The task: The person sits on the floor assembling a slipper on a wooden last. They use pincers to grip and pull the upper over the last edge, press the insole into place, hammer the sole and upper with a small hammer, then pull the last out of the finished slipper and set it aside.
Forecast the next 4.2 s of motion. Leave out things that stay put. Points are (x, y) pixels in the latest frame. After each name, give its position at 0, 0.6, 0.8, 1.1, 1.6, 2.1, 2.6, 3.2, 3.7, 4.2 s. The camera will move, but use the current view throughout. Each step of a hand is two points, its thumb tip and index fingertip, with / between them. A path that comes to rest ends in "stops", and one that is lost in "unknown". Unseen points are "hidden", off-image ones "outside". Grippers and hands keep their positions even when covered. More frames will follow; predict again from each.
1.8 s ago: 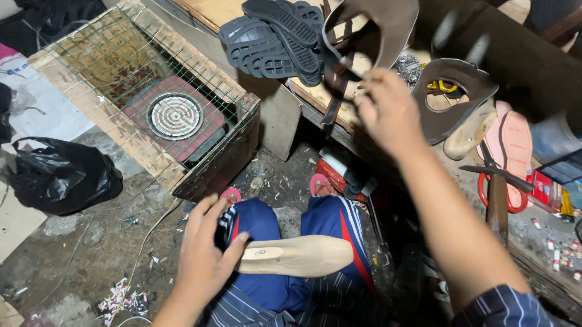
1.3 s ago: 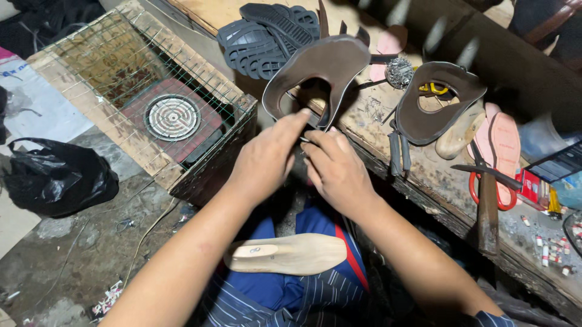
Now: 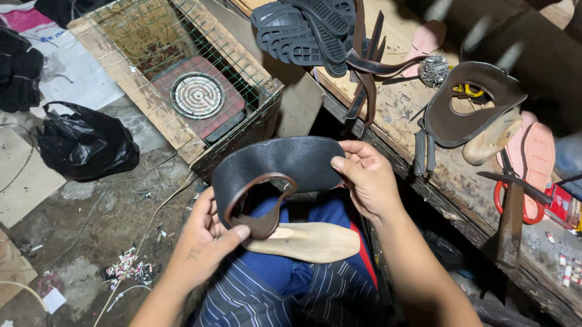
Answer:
black leather shoe upper: (275, 174) (82, 167) (102, 181) (165, 164) (201, 102) (192, 106) (183, 99) (183, 103) (204, 96) (120, 147)
left hand: (242, 231)/(228, 185) (78, 226)/(74, 218) (98, 214)/(104, 212) (149, 162)/(154, 165) (182, 131)/(183, 131) (181, 132)/(169, 134) (177, 128)/(173, 129) (171, 132)/(169, 136) (184, 122)/(183, 122) (108, 180)/(128, 170)
right hand: (340, 159)/(338, 148) (390, 161)/(406, 140) (339, 215)/(340, 195) (362, 188)/(357, 187) (353, 187)/(353, 188) (351, 187)/(351, 187) (349, 187)/(349, 187) (350, 187)/(350, 187) (350, 188)/(350, 187) (357, 191)/(357, 189)

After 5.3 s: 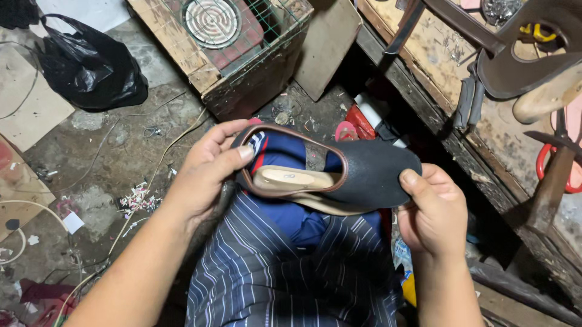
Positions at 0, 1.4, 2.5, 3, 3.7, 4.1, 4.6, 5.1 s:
black leather shoe upper: (336, 171) (341, 189) (340, 190) (374, 185) (323, 152) (282, 151) (275, 121) (310, 154)
wooden shoe last with pink insole: (309, 186) (328, 185) (328, 185) (362, 212) (322, 172) (282, 151) (282, 147) (305, 154)
left hand: (244, 152)/(250, 128) (275, 168)/(277, 161) (267, 165)/(274, 163) (356, 206)/(364, 163) (329, 93)/(328, 91) (267, 91)/(270, 97) (276, 85)/(265, 81) (335, 176)/(327, 149)
right hand: (407, 176)/(404, 171) (395, 196)/(398, 195) (402, 194)/(405, 196) (420, 119)/(423, 115) (370, 110)/(363, 95) (326, 185)/(307, 173) (343, 172)/(342, 148) (348, 177)/(360, 134)

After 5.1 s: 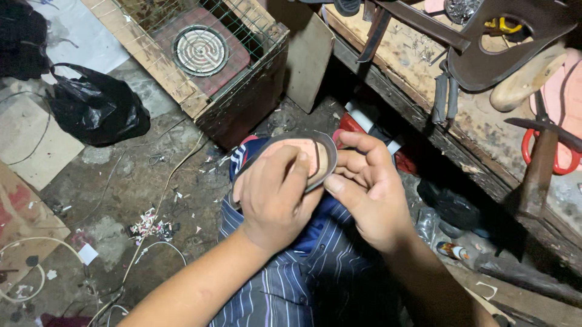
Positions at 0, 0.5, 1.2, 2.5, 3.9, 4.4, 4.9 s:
black leather shoe upper: (296, 162) (332, 184) (330, 195) (280, 154) (303, 158) (268, 139) (255, 161)
wooden shoe last with pink insole: (289, 162) (328, 182) (325, 198) (277, 159) (296, 168) (266, 158) (255, 176)
grey-handled metal pincers: (445, 96) (445, 96) (445, 96) (459, 121) (329, 177) (278, 135) (269, 181)
left hand: (320, 179)/(308, 155) (332, 194)/(330, 144) (340, 186)/(346, 163) (282, 143)/(286, 117) (306, 172)/(306, 133) (252, 117)/(258, 99) (238, 154)/(243, 137)
right hand: (333, 180)/(341, 139) (351, 180)/(365, 145) (352, 150)/(348, 149) (439, 154)/(428, 127) (327, 198)/(338, 181) (278, 152)/(291, 135) (287, 204)/(292, 180)

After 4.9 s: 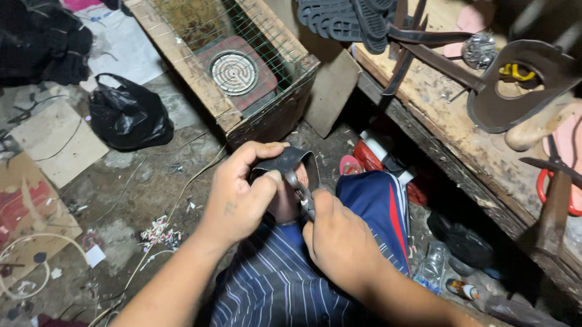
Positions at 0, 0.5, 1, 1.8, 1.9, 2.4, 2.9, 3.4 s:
black leather shoe upper: (287, 177) (284, 186) (288, 180) (328, 200) (329, 217) (332, 207) (283, 162) (329, 183)
wooden shoe last with pink insole: (286, 191) (280, 195) (286, 188) (326, 197) (326, 214) (329, 205) (283, 166) (301, 184)
grey-handled metal pincers: (304, 195) (295, 207) (369, 269) (382, 272) stops
wooden-handled hammer: (557, 204) (557, 204) (557, 204) outside (553, 241) (476, 217) (527, 194) (523, 199)
left hand: (273, 169)/(278, 154) (273, 180)/(274, 169) (270, 164)/(272, 141) (329, 203)/(331, 180) (344, 213)/(344, 201) (344, 201)/(349, 186) (284, 156)/(279, 133) (328, 201)/(320, 173)
right hand: (309, 221)/(317, 198) (304, 232)/(307, 205) (380, 299)/(376, 263) (507, 235)/(525, 238) (469, 250)/(478, 248) (452, 243)/(456, 244) (489, 221)/(515, 222) (362, 201)/(342, 186)

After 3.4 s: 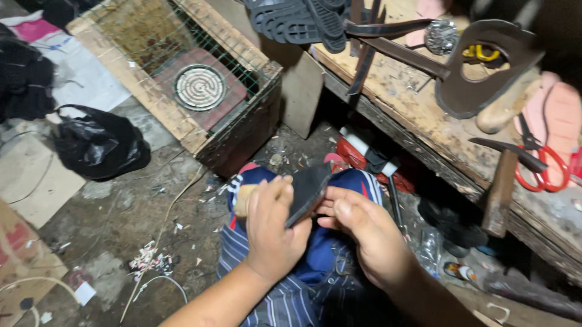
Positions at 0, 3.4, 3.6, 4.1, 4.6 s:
black leather shoe upper: (302, 193) (158, 161) (159, 193) (261, 237) (266, 225)
wooden shoe last with pink insole: (273, 197) (159, 176) (157, 215) (257, 247) (270, 232)
left hand: (304, 211)/(290, 184) (157, 144)/(167, 153) (154, 183)/(162, 183) (261, 265)/(269, 224) (285, 266)/(260, 211)
right hand: (337, 207)/(316, 193) (357, 277)/(365, 263) (359, 273)/(365, 255) (259, 256)/(281, 217) (256, 255)/(281, 224)

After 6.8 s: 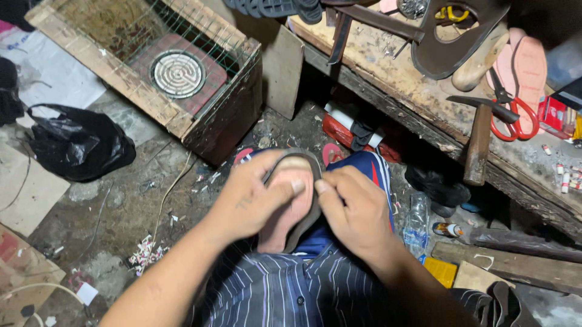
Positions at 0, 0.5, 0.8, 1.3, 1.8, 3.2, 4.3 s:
black leather shoe upper: (293, 202) (230, 138) (250, 140) (312, 191) (317, 209) (256, 160) (296, 200)
wooden shoe last with pink insole: (287, 204) (230, 141) (247, 143) (287, 180) (295, 191) (261, 170) (293, 209)
grey-handled metal pincers: hidden (364, 253) (398, 232) (350, 221) (369, 243) (271, 183) (387, 261)
left hand: (288, 180)/(292, 163) (212, 96)/(217, 88) (243, 116)/(238, 94) (321, 197)/(327, 169) (329, 229)/(344, 200) (244, 167)/(251, 137) (290, 178)/(287, 146)
right hand: (322, 188)/(325, 178) (364, 264)/(376, 251) (392, 245)/(409, 222) (343, 255)/(330, 237) (364, 278)/(355, 251) (273, 205)/(289, 189) (444, 182)/(480, 172)

